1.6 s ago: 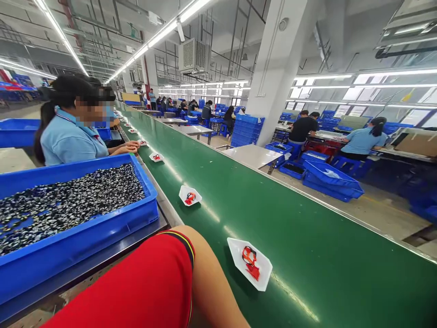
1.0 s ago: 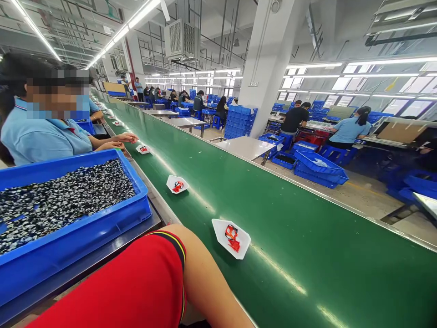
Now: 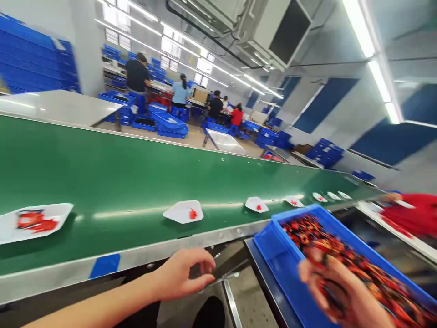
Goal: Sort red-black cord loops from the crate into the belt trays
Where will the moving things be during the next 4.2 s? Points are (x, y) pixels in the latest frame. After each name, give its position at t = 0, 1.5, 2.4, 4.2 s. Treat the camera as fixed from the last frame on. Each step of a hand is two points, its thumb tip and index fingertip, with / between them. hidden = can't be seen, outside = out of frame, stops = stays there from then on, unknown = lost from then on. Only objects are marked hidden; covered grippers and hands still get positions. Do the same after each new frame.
red-black cord loop: hidden (198, 228) (134, 222) hidden
red-black cord loop: hidden (237, 310) (228, 290) hidden
left hand: (206, 280)/(212, 273) (190, 224)/(195, 223) (227, 307)/(236, 278) (319, 250)/(333, 248)

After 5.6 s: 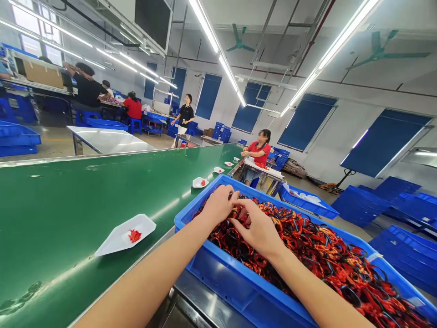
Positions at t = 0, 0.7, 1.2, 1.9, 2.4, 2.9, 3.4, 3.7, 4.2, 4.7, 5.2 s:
red-black cord loop: hidden (222, 199) (216, 201) (76, 269) outside outside hidden hidden hidden hidden hidden
red-black cord loop: hidden hidden (301, 206) (253, 237) (244, 247) (239, 255) (262, 241) (267, 235) (234, 228) (187, 235) (113, 261)
left hand: (238, 195)/(236, 201) (230, 187)/(226, 191) (214, 193)/(223, 196) (96, 283)/(101, 246) outside/(4, 306) outside (181, 258)/(190, 231) (237, 230)/(243, 210) (207, 209)/(216, 214) (172, 210)/(185, 219) (119, 250)/(119, 235)
right hand: (235, 222)/(233, 207) (248, 206)/(242, 203) (275, 197)/(267, 189) (240, 224)/(234, 213) (237, 230)/(233, 220) (236, 235)/(232, 222) (239, 223)/(235, 215) (240, 218)/(235, 210) (231, 234)/(233, 230) (234, 239)/(231, 237) (236, 222)/(228, 220)

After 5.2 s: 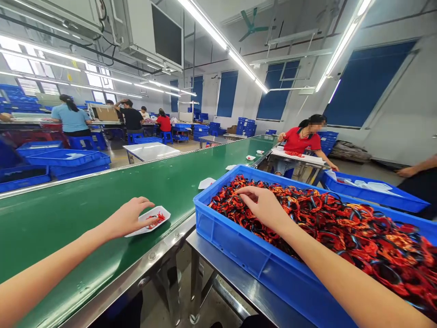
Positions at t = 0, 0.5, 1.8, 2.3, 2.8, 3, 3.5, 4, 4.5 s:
red-black cord loop: (153, 220) (137, 225) (137, 225) hidden hidden hidden hidden hidden hidden
red-black cord loop: hidden (243, 194) (193, 179) (180, 199) (164, 204) stops
red-black cord loop: hidden hidden hidden hidden (233, 191) (233, 192) (229, 194) (213, 173) (209, 172)
left hand: (158, 217)/(157, 209) (239, 208)/(239, 188) (200, 182)/(195, 185) (188, 194)/(184, 190) (236, 205)/(236, 189) (234, 205)/(235, 190) (234, 202)/(233, 193) (213, 172)/(218, 178) (210, 172)/(219, 178)
right hand: (242, 196)/(235, 195) (238, 193)/(237, 191) (251, 217)/(245, 215) (244, 200)/(237, 194) (243, 191)/(239, 182) (240, 193)/(237, 185) (237, 196)/(233, 192) (232, 220)/(221, 211) (231, 215)/(221, 218)

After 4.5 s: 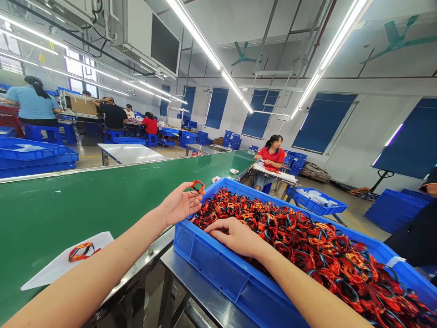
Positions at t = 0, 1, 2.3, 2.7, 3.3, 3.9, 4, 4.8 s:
red-black cord loop: (197, 188) (134, 229) (134, 229) (134, 229) (134, 229) (134, 229) (134, 229) hidden
red-black cord loop: hidden (215, 208) (216, 208) (218, 208) (220, 209) (222, 209) (221, 209) (175, 176)
left hand: (196, 185)/(204, 191) (210, 208)/(212, 197) (216, 208)/(217, 214) (216, 205)/(218, 212) (216, 208)/(216, 207) (216, 211)/(219, 205) (215, 212)/(218, 206) (175, 180)/(175, 181)
right hand: (213, 233)/(202, 236) (220, 212)/(215, 211) (220, 214)/(217, 212) (222, 211)/(220, 210) (222, 208)/(222, 208) (224, 206)/(222, 205) (224, 206)/(222, 206) (222, 229)/(223, 229)

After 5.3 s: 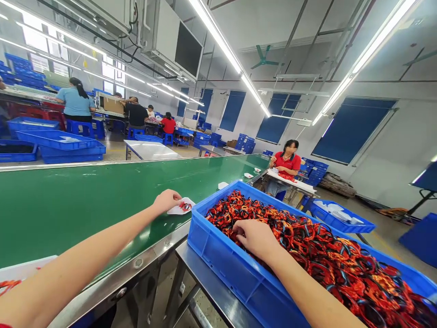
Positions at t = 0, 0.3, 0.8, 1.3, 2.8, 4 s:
red-black cord loop: hidden (240, 214) (242, 205) stops
left hand: (184, 202)/(183, 202) (214, 188)/(214, 184) (248, 215)/(249, 201) (243, 214)/(249, 199) (246, 216)/(247, 201) (246, 218)/(246, 203)
right hand: (242, 236)/(235, 235) (245, 213)/(238, 210) (248, 206)/(245, 201) (247, 207)/(245, 203) (247, 208)/(245, 208) (245, 209)/(244, 209)

